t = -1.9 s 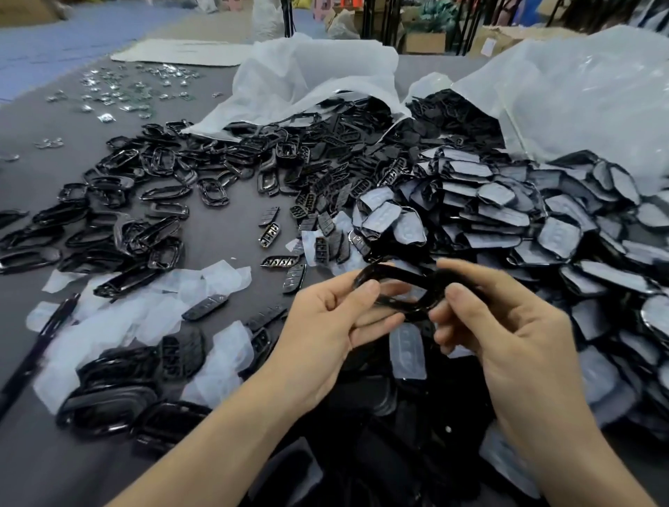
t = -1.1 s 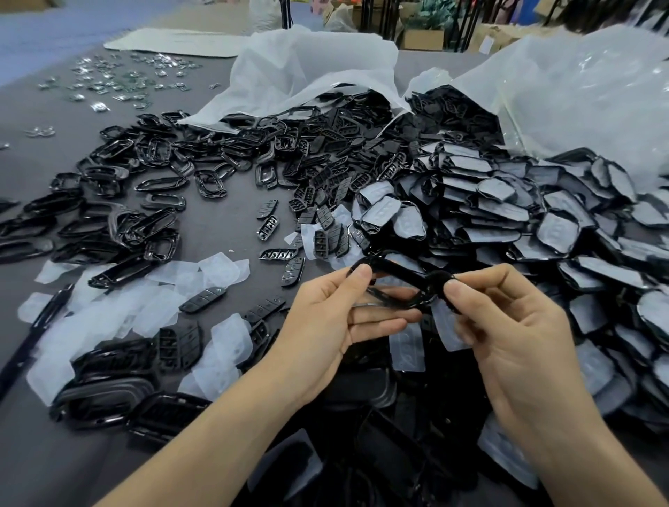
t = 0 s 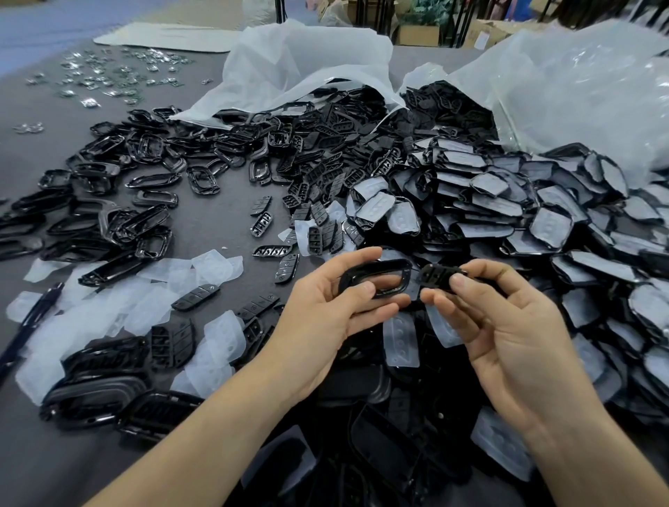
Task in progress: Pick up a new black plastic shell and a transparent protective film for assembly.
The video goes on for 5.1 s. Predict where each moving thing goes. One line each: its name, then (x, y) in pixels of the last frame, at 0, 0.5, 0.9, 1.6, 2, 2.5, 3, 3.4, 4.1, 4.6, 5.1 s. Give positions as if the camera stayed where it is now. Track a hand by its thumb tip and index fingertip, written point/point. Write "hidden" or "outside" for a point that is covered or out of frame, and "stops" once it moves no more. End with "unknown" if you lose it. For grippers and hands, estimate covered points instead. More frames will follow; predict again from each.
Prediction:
glossy black plastic shell frame: (376, 279) (372, 266) (372, 262) (375, 255) (371, 252) (377, 257) (368, 244) (382, 271) (403, 290) (402, 303) (399, 297)
black key button pad: (442, 278) (416, 272) (426, 275) (433, 269) (429, 273) (460, 251) (433, 260) (402, 281) (407, 296) (406, 303) (402, 297)
left hand: (371, 284)/(385, 251) (368, 284)/(361, 270) (370, 280)/(353, 276) (367, 274)/(350, 274) (363, 267)/(347, 261) (353, 261)/(377, 237) (367, 268)/(377, 256) (397, 291)/(404, 282) (401, 303)/(413, 298) (392, 289)/(404, 289) (390, 283)/(396, 296)
right hand: (459, 279)/(463, 272) (433, 288)/(433, 295) (448, 278)/(443, 291) (454, 279)/(453, 289) (450, 282)/(454, 307) (465, 281)/(482, 285) (440, 294)/(453, 304) (406, 295)/(428, 316) (422, 318)/(451, 320) (401, 331)/(417, 307) (412, 309)/(413, 301)

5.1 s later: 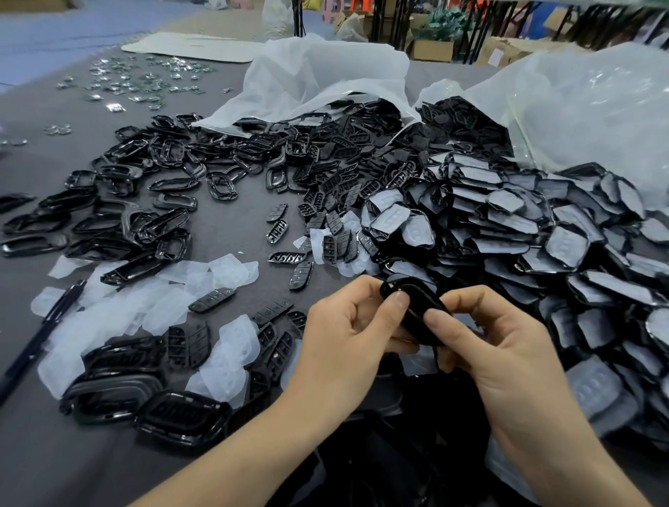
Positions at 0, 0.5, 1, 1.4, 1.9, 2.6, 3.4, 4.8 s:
glossy black plastic shell frame: (415, 309) (415, 315) (426, 319) (433, 325) (437, 321) (427, 319) (261, 225) (297, 249)
black key button pad: (418, 309) (419, 315) (427, 319) (433, 325) (437, 322) (427, 319) (261, 225) (297, 249)
left hand: (407, 296)/(411, 308) (416, 305)/(414, 308) (418, 313)/(423, 312) (420, 322)/(430, 315) (432, 321)/(427, 323) (412, 328)/(414, 317) (259, 222)/(245, 206) (295, 245)/(288, 222)
right hand: (429, 322)/(429, 314) (429, 331)/(418, 322) (437, 331)/(446, 340) (435, 338)/(459, 346) (444, 322)/(429, 310) (422, 312)/(434, 315) (382, 356)/(383, 332) (353, 302)/(336, 292)

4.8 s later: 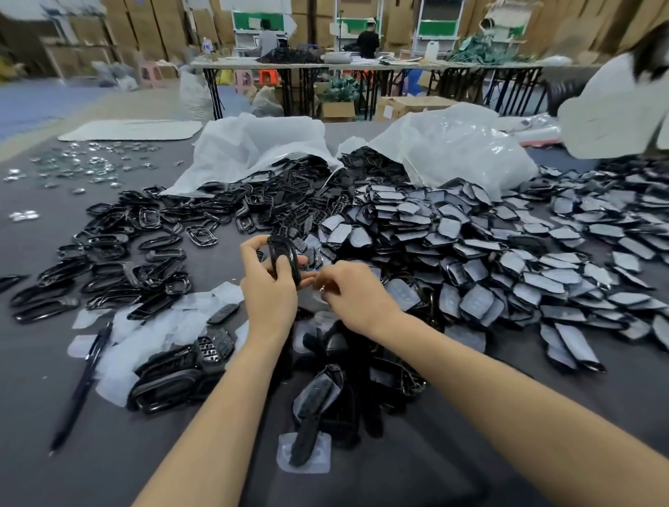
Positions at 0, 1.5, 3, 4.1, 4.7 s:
glossy black plastic shell frame: (283, 259) (314, 276) (339, 263) (324, 268) (325, 272)
black key button pad: (283, 259) hidden (339, 263) (324, 268) (327, 272)
translucent protective film: hidden (340, 267) (369, 257) stops
left hand: (281, 258)/(275, 241) (329, 254)/(337, 264) (337, 266)/(344, 258) (328, 270)/(318, 257) (329, 272)/(321, 261)
right hand: (328, 287)/(315, 285) (347, 277)/(346, 264) (380, 249)/(378, 234) (378, 259)/(379, 252) (375, 261)/(375, 254)

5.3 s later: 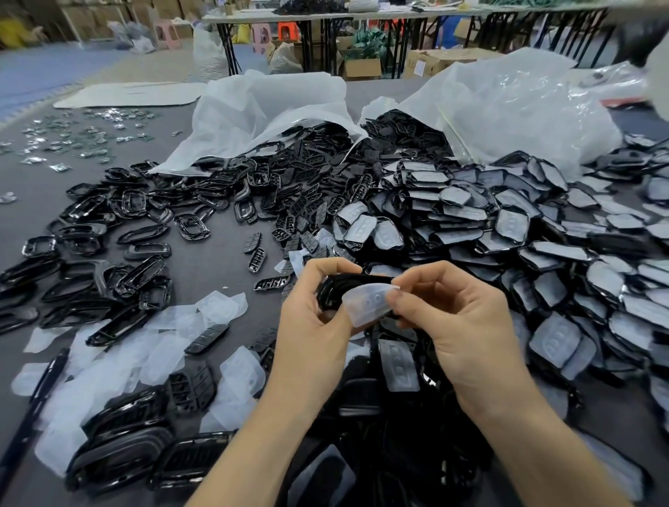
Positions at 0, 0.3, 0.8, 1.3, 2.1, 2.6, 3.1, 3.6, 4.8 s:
glossy black plastic shell frame: (350, 290) (362, 296) (361, 294) (362, 297) (365, 305) (364, 306) (375, 297) (379, 298) (400, 309)
translucent protective film: (369, 303) (381, 304) (379, 303) (379, 304) (371, 305) (367, 306) (382, 296) (383, 298) (407, 303)
left hand: (384, 292)/(367, 272) (384, 289)/(379, 285) (377, 290)/(378, 282) (374, 294)/(374, 282) (369, 292)/(374, 290) (359, 291)/(371, 288) (366, 284)/(382, 277) (363, 276)/(382, 284) (385, 312)/(403, 287)
right hand: (380, 297)/(391, 289) (379, 290)/(395, 297) (380, 292)/(391, 297) (389, 305)/(403, 287) (379, 305)/(375, 292) (381, 298)/(374, 291) (396, 282)/(383, 274) (398, 277)/(387, 280) (409, 294)/(404, 291)

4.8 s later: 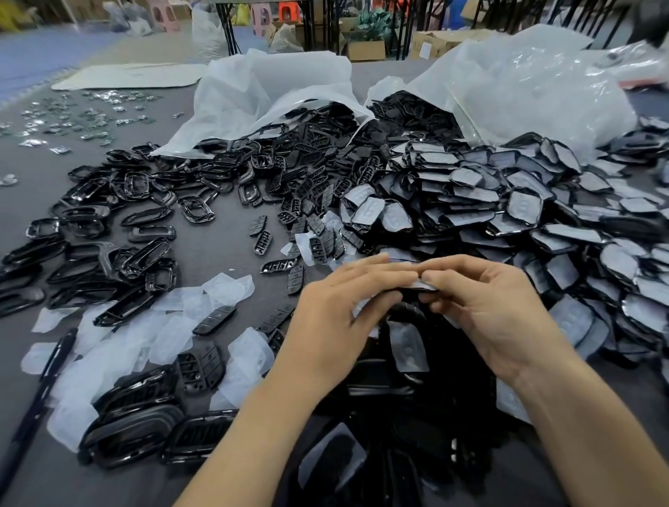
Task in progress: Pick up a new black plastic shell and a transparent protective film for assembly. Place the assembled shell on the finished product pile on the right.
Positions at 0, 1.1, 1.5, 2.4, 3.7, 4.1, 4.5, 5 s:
glossy black plastic shell frame: (410, 290) (408, 265) (410, 259) (411, 277) outside hidden hidden hidden
translucent protective film: (417, 284) hidden hidden (406, 275) hidden hidden hidden hidden
black key button pad: (296, 278) (296, 278) (296, 278) (296, 278) (296, 278) (296, 278) (296, 278) (273, 268)
left hand: (395, 293)/(414, 268) (385, 276)/(403, 259) (385, 275)/(396, 266) (441, 317)/(437, 321) outside outside (272, 311)/(275, 296) (244, 293)/(247, 292)
right hand: (419, 275)/(415, 272) (439, 245)/(426, 255) (447, 239)/(424, 249) (427, 276)/(420, 268) (664, 259)/outside outside (343, 274)/(315, 263) (278, 273)/(287, 265)

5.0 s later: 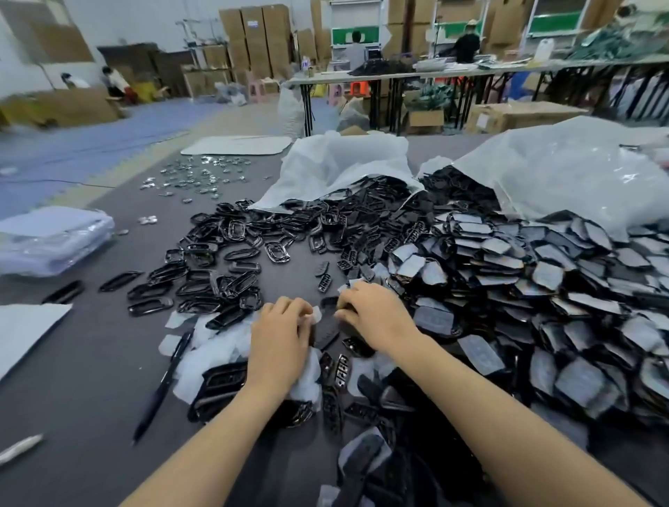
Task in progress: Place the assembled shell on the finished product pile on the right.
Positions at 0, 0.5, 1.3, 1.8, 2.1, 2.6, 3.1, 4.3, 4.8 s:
glossy black plastic shell frame: (276, 252) (286, 242) (402, 312) (397, 304) (397, 303) (401, 309) (399, 307) (402, 310) (411, 351)
black key button pad: (330, 303) (396, 314) (429, 321) (441, 310) (435, 316) (444, 319) (439, 320) (444, 315) (423, 344)
left hand: (307, 320)/(310, 319) (290, 236)/(283, 218) (382, 304)/(392, 294) (376, 305)/(379, 290) (375, 305)/(374, 297) (379, 306)/(376, 309) (374, 303)/(373, 305) (380, 309)/(377, 311) (398, 320)/(400, 321)
right hand: (334, 307)/(341, 302) (396, 313)/(392, 311) (421, 327)/(424, 308) (455, 316)/(451, 313) (449, 321)/(447, 318) (456, 321)/(454, 317) (448, 327)/(444, 315) (451, 325)/(450, 310) (427, 341)/(418, 331)

